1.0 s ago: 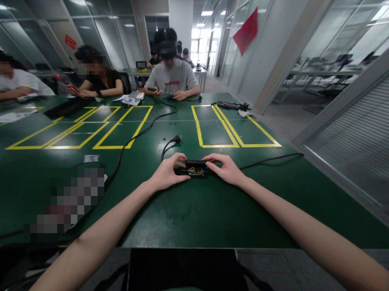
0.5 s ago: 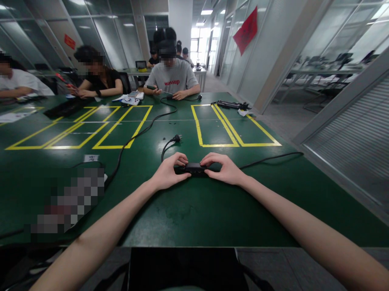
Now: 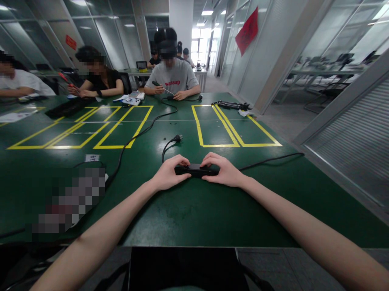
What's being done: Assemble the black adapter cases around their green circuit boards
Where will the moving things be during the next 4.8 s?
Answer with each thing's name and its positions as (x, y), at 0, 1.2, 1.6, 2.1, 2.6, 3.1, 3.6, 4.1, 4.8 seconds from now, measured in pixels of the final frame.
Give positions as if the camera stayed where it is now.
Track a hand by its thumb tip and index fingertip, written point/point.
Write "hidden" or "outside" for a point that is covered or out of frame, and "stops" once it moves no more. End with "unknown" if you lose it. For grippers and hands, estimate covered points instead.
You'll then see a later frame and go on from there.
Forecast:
black adapter case lid: (196, 167) (198, 170) (198, 170) (199, 169) (199, 170) (199, 171) (202, 171) (207, 168) (255, 135)
black adapter case base: (196, 175) (198, 175) (198, 175) (199, 173) (200, 174) (199, 176) (202, 176) (204, 174) (253, 139)
left hand: (189, 175)/(189, 167) (194, 177)/(197, 167) (196, 177)/(198, 165) (196, 177)/(196, 168) (195, 177)/(196, 170) (197, 178)/(199, 167) (198, 177)/(202, 169) (198, 176)/(207, 167) (192, 174)/(198, 168)
right hand: (203, 177)/(201, 170) (200, 176)/(196, 169) (198, 177)/(196, 170) (198, 178)/(195, 168) (199, 178)/(197, 171) (200, 177)/(199, 173) (200, 180)/(198, 170) (203, 174)/(198, 171) (250, 138)/(252, 139)

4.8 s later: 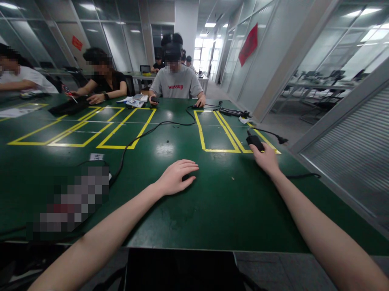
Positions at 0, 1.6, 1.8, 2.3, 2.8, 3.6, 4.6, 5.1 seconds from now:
black adapter case lid: (255, 142) hidden hidden hidden hidden (199, 170) (197, 163) (197, 163)
black adapter case base: (253, 145) hidden (244, 150) (248, 151) (234, 154) (198, 196) (200, 186) (200, 186)
green circuit board with power cord: hidden hidden (248, 148) (258, 145) (238, 150) (198, 180) (197, 175) (196, 172)
left hand: (194, 177)/(200, 171) (194, 179)/(198, 177) (194, 180)/(198, 178) (195, 180)/(198, 179) (195, 180)/(199, 179) (197, 195)/(203, 167) (191, 172)/(191, 172) (190, 169)/(191, 170)

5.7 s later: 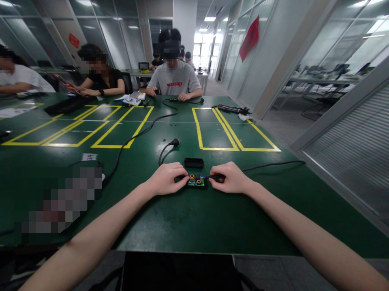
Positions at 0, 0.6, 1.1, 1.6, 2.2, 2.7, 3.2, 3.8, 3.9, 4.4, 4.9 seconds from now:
black adapter case lid: (194, 162) (194, 162) (194, 162) (194, 162) (193, 164) (195, 162) (194, 165) (194, 166) (194, 166) (195, 166) (195, 171)
black adapter case base: (196, 187) (194, 178) (194, 176) (195, 176) stops
green circuit board with power cord: (196, 180) (194, 174) (194, 172) (195, 172) (194, 174) (194, 174) (194, 174) (194, 175) (194, 175) (194, 175) hidden
left hand: (188, 177)/(187, 181) (183, 174)/(186, 174) (182, 172)/(183, 173) (182, 178)/(183, 175) (189, 180)/(188, 155) (189, 180)/(189, 155) (188, 180)/(190, 156) (189, 181)/(192, 158) (189, 181)/(192, 159) (189, 181)/(192, 163) (190, 180)/(190, 172)
right hand: (210, 180)/(214, 182) (208, 173)/(206, 173) (206, 172)/(203, 173) (206, 174)/(204, 176) (203, 166)/(197, 165) (203, 167)/(197, 158) (202, 167)/(196, 160) (202, 169)/(199, 165) (202, 170)/(199, 165) (202, 172)/(201, 168) (202, 177)/(201, 173)

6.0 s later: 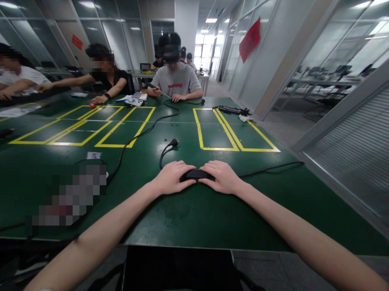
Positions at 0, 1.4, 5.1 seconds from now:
black adapter case base: (196, 179) (197, 178) (255, 151)
right hand: (197, 180)/(198, 176) (199, 180)/(194, 172) (262, 142)/(266, 140)

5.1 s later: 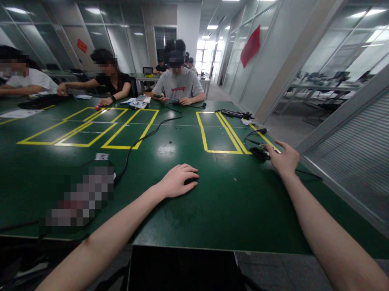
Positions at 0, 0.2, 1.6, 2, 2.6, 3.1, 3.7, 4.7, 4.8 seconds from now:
black adapter case base: (258, 154) hidden (201, 196) (201, 196) (201, 191) (197, 190) (196, 189) (196, 193) (196, 193)
green circuit board with power cord: (265, 151) hidden (201, 182) (202, 181) (200, 177) (191, 179) (193, 179) (196, 188) (195, 187)
left hand: (196, 184)/(199, 180) (196, 184)/(199, 180) (198, 192)/(202, 172) (194, 180)/(196, 175) (184, 180)/(182, 180) (178, 180)/(180, 180) (179, 178)/(178, 179) (185, 185)/(178, 186) (184, 187)/(178, 188)

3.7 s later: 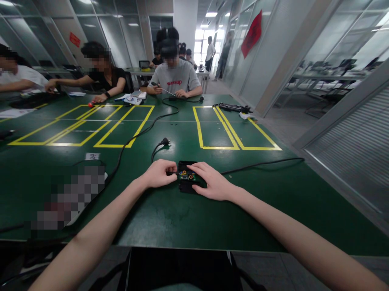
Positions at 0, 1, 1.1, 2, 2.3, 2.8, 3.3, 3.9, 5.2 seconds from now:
black adapter case lid: (187, 165) (188, 166) (188, 166) (188, 166) (188, 166) (188, 166) (188, 166) (190, 169) (191, 176)
green circuit board with power cord: (187, 176) (190, 187) (189, 185) (190, 178) (191, 178) (190, 179) (190, 179) (190, 179) hidden
left hand: (173, 176)/(172, 177) (178, 184)/(171, 185) (178, 186)/(171, 187) (179, 178)/(179, 181) (179, 177)/(180, 181) (177, 178)/(178, 182) (176, 168)/(179, 166) (180, 171)/(180, 167) (181, 174)/(183, 175)
right hand: (193, 186)/(184, 168) (207, 181)/(210, 185) (207, 183)/(209, 188) (205, 178)/(202, 178) (205, 180)/(201, 179) (199, 184)/(203, 183) (200, 171)/(197, 169) (199, 170)/(201, 169) (200, 173)/(201, 174)

